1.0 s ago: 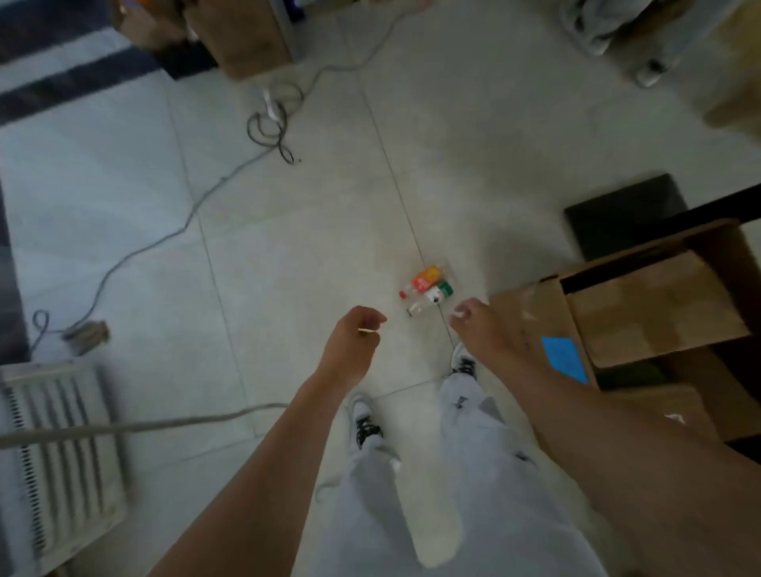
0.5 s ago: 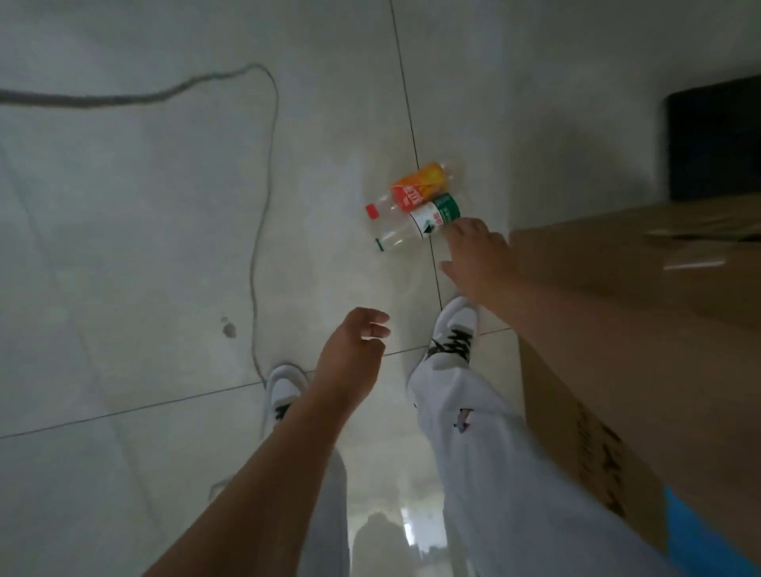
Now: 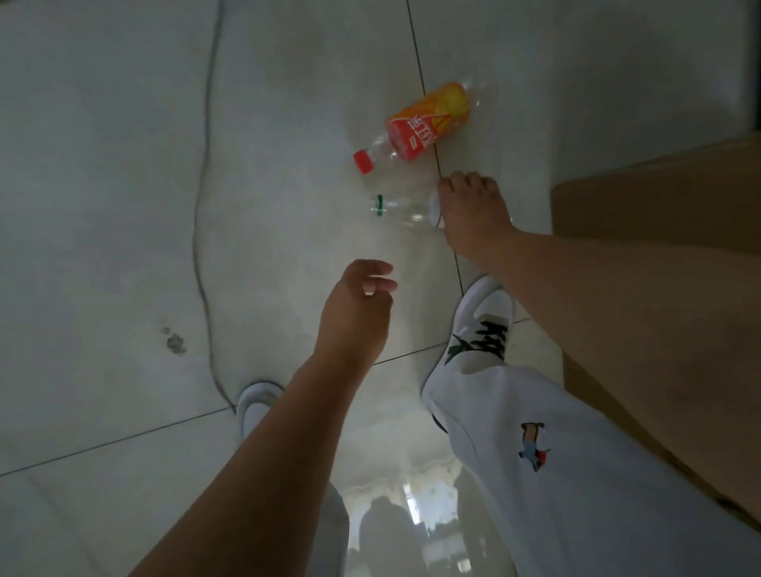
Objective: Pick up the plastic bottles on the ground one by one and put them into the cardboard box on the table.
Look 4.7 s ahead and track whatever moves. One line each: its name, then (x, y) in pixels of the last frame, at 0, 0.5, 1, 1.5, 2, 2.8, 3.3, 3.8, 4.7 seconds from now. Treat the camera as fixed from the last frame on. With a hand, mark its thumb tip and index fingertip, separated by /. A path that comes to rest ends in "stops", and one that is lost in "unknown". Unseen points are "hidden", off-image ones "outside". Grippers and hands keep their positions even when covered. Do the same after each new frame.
right hand: (459, 223)/(450, 190) (678, 188)/(745, 18) unknown

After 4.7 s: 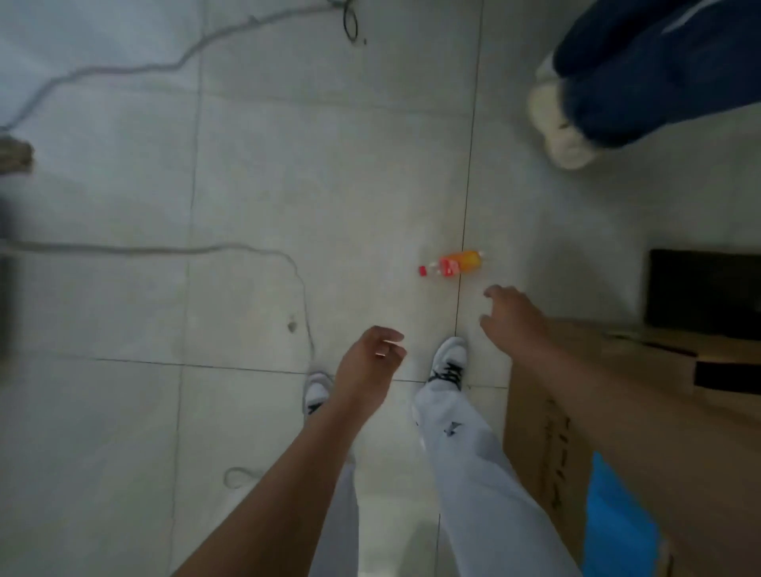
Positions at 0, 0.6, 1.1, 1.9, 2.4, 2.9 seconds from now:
red-capped bottle with red and orange label: (455, 264) (447, 277) (513, 240) hidden hidden hidden
left hand: (402, 359)/(410, 343) (397, 335)/(401, 329) (426, 277)/(428, 274) unknown
right hand: (485, 316)/(486, 294) (449, 283)/(454, 268) (488, 249)/(525, 235) unknown

